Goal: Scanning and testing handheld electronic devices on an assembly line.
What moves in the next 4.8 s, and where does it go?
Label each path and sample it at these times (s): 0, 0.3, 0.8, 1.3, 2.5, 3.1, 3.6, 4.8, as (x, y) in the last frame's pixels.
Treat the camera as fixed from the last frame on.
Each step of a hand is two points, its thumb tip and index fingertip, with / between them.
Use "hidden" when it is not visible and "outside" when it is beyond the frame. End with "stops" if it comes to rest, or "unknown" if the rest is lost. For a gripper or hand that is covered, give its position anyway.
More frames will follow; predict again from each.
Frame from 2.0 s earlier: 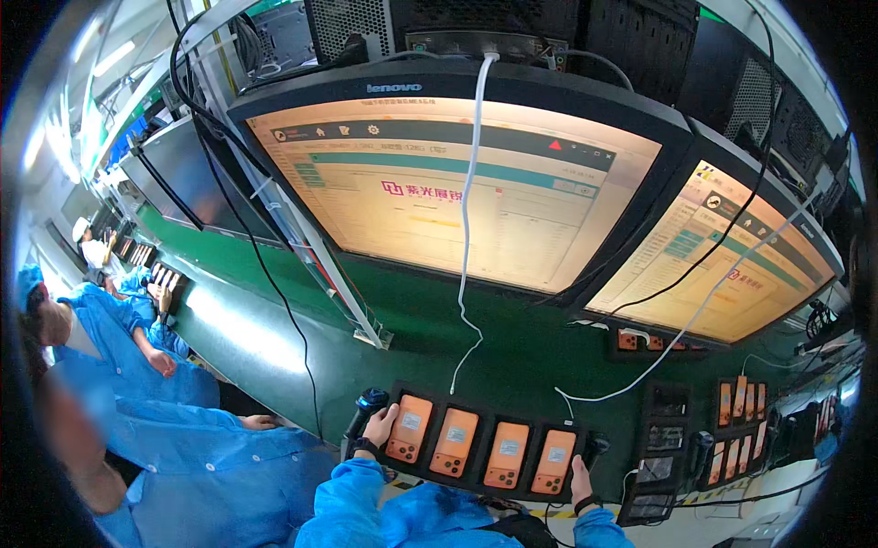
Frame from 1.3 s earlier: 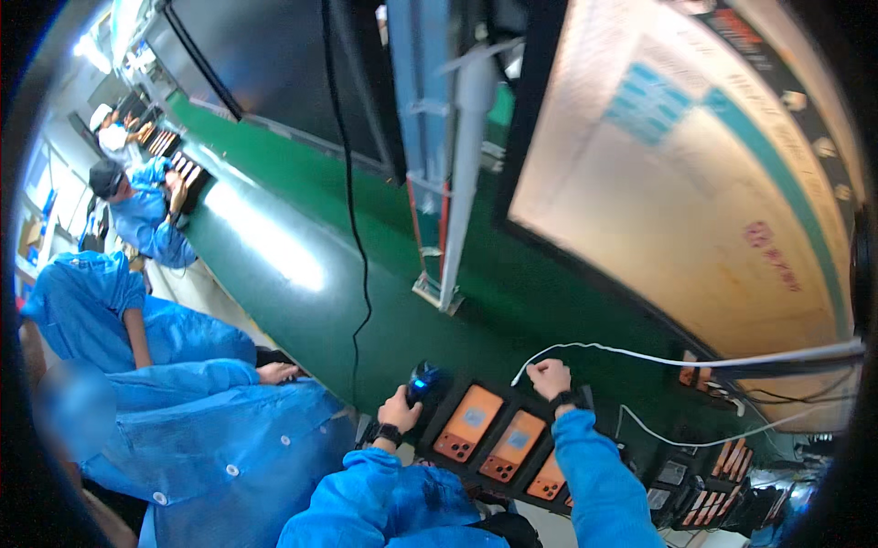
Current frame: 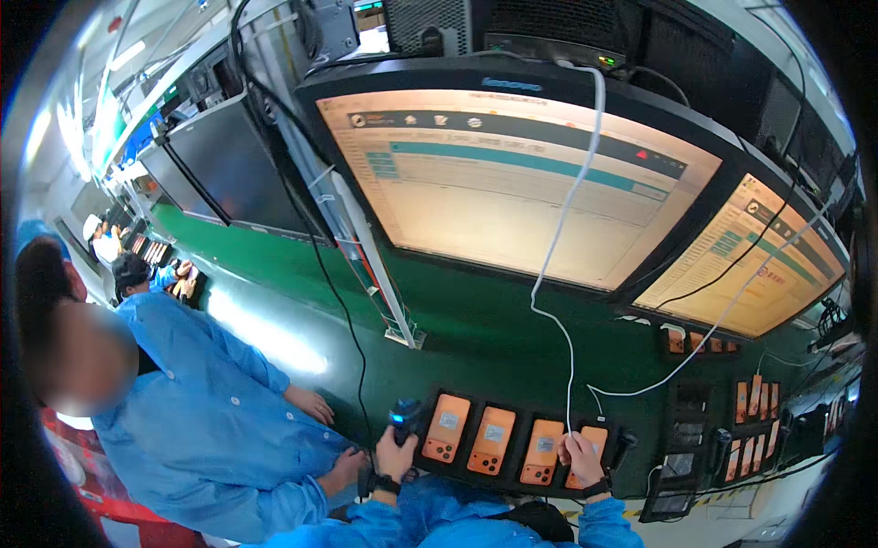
orange smartphone: (446, 429) (446, 429) (453, 424) (467, 445) (451, 399) (455, 408) stops
barcode scanner with blue light: (402, 422) (404, 403) stops
black barcode scanner: (623, 447) (623, 447) (623, 447) (623, 447) (623, 447) (622, 458) (607, 472) (629, 429)
white USB cable: (535, 301) (525, 302) (526, 285) (555, 309) (519, 283) stops
left hand: (414, 438)/(402, 430) (408, 417)/(395, 405) (467, 422)/(443, 394) (471, 445)/(445, 417) (489, 418)/(482, 395) (555, 468)/(560, 450) (562, 468)/(564, 452) (565, 460)/(564, 456)
right hand: (568, 439)/(561, 447) (554, 451)/(547, 454) (506, 423)/(503, 423) (462, 421)/(464, 417) (625, 463)/(632, 459) (608, 476)/(608, 464) (594, 491)/(593, 484) (613, 435)/(623, 422)

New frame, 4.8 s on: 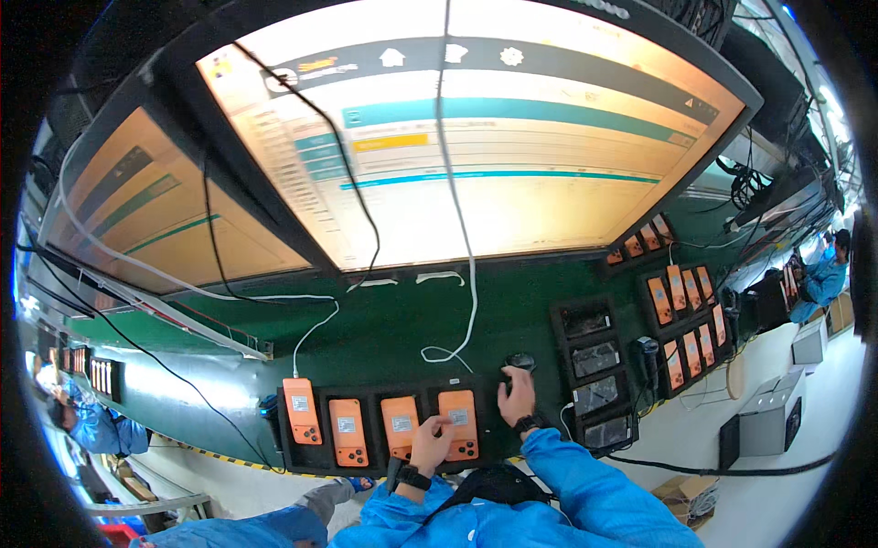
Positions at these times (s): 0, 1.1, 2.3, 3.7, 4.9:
orange smartphone: (458, 425) (468, 437) (463, 400) stops
left hand: (451, 430)/(449, 425) (468, 435)/(468, 424) (425, 456)/(423, 444) (406, 502)/(411, 503) (523, 488)/(517, 484)
right hand: (504, 384)/(510, 368) (481, 418)/(478, 412) (470, 372)/(472, 346) (465, 432)/(462, 411) (561, 511)/(560, 508)

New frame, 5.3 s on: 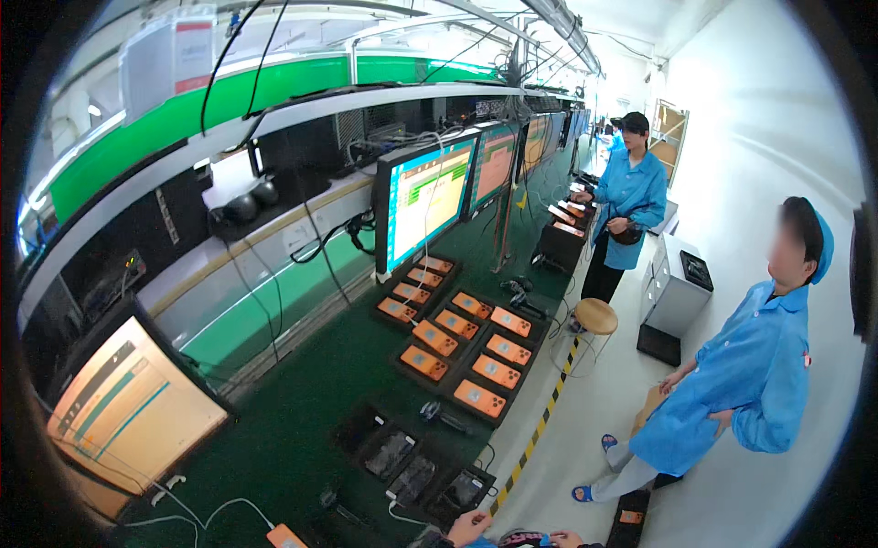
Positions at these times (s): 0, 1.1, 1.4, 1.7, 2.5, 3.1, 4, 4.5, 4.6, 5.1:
black four-slot phone tray: (446, 333) (446, 333) (446, 333) (446, 333) (446, 333) (446, 333) (443, 314) hidden hidden hidden
orange smartphone: (435, 337) (435, 337) (427, 344) (428, 339) (438, 353) (433, 356) (436, 338) hidden hidden hidden
white USB cable: (424, 267) (424, 267) (424, 267) (424, 267) (398, 270) (420, 269) (440, 325) (487, 301) (493, 303) (424, 349)
left hand: (488, 518)/(486, 517) (485, 378)/(482, 380) (441, 361)/(427, 362) (436, 354)/(426, 355) (445, 362)/(439, 363) (424, 389)/(405, 397) (420, 394)/(395, 394) (409, 380)/(401, 382) (413, 373)/(407, 375) (424, 346)/(419, 344)
right hand: (552, 537)/(551, 532) (562, 396)/(559, 395) (547, 344)/(545, 345) (506, 326)/(501, 326) (484, 307)/(486, 318) (506, 312)/(507, 324) (516, 323)/(518, 335) (518, 335)/(516, 347) (520, 337)/(519, 348) (509, 341)/(511, 351)

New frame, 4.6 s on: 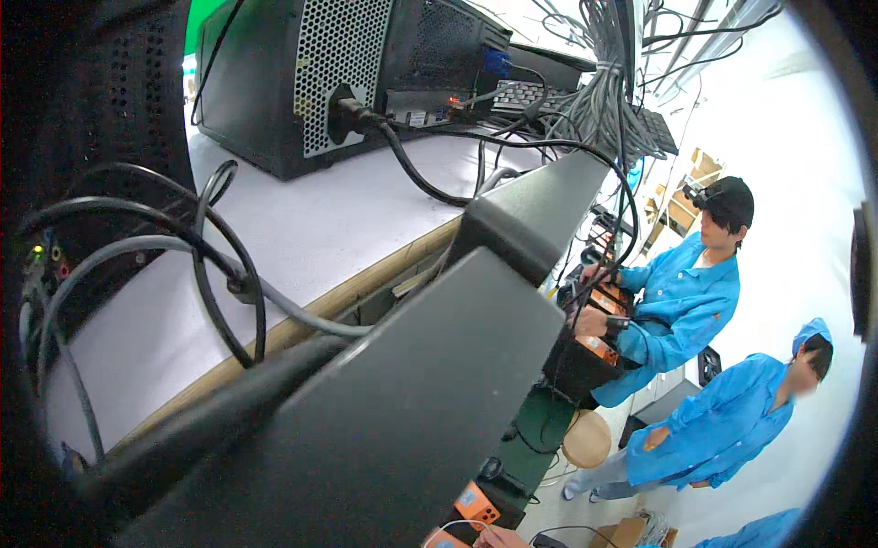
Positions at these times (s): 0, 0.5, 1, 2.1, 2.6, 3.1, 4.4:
white USB cable: (456, 522) outside (316, 533) (367, 542) (363, 512) outside outside
left hand: (335, 474)/(326, 473) (333, 525)/(326, 517) outside outside outside outside outside
right hand: (486, 530)/(482, 538) (468, 532)/(468, 539) outside outside outside outside (463, 480)/(466, 467)

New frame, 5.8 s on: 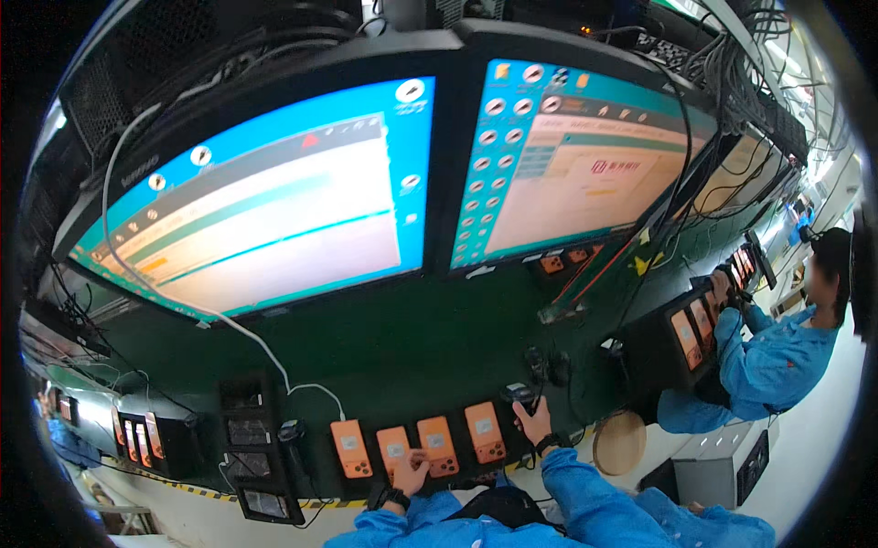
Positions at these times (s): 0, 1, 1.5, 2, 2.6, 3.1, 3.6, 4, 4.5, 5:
black barcode scanner with label: (523, 403) (482, 439) (533, 408) (522, 409) (522, 409) (522, 409) (522, 409) (522, 409) hidden hidden
thin black USB cable: hidden hidden hidden (479, 417) (458, 442) hidden hidden hidden hidden hidden
left hand: (426, 464)/(422, 455) (443, 453)/(434, 438) (456, 447)/(438, 433) (437, 453)/(435, 443) (446, 461)/(447, 451) (424, 424)/(424, 412) (432, 474)/(433, 468) (401, 476)/(402, 470) (373, 521)/(375, 518) outside/(346, 543)
right hand: (515, 406)/(531, 405) (483, 440)/(500, 439) (524, 409)/(541, 415) (478, 431)/(473, 431) (456, 454)/(455, 448) (464, 444)/(471, 430) (446, 470)/(447, 462) (411, 478)/(409, 470) (377, 503)/(376, 495) (317, 539)/(318, 535)

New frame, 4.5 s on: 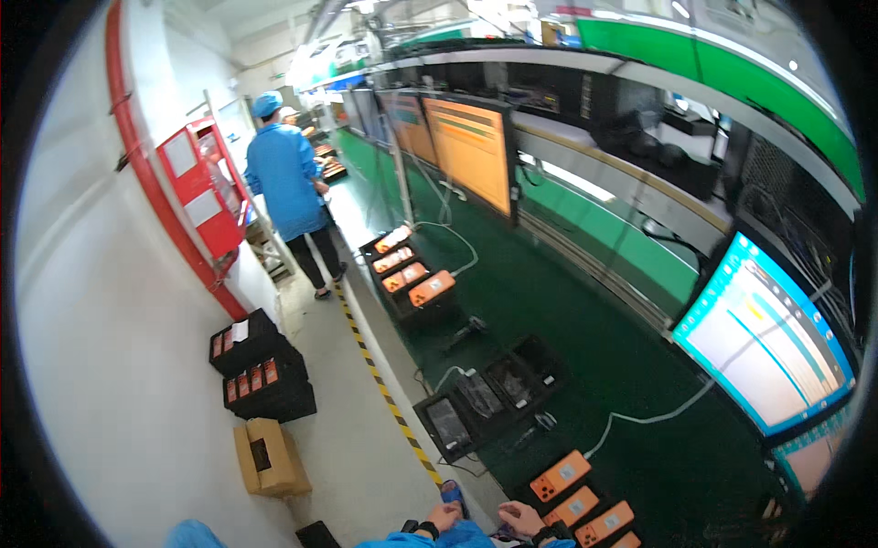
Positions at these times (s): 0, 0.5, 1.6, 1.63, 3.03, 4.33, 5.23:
orange smartphone: (392, 240) (392, 240) (392, 240) (392, 240) (392, 240) (384, 256) (385, 263)
barcode scanner with blue light: hidden (377, 240) (377, 240) (377, 240) (377, 240) (377, 240) (383, 259)
left hand: (457, 512)/(459, 512) (397, 491)/(402, 491) (341, 344)/(343, 345) (345, 339)/(349, 340) (386, 298)/(400, 286) (404, 241)/(401, 245) (383, 265)/(381, 262)
right hand: (498, 514)/(499, 509) (416, 475)/(417, 473) (354, 317)/(359, 317) (355, 316)/(360, 316) (448, 294)/(456, 290) (433, 303)/(428, 302) (391, 285)/(389, 288)

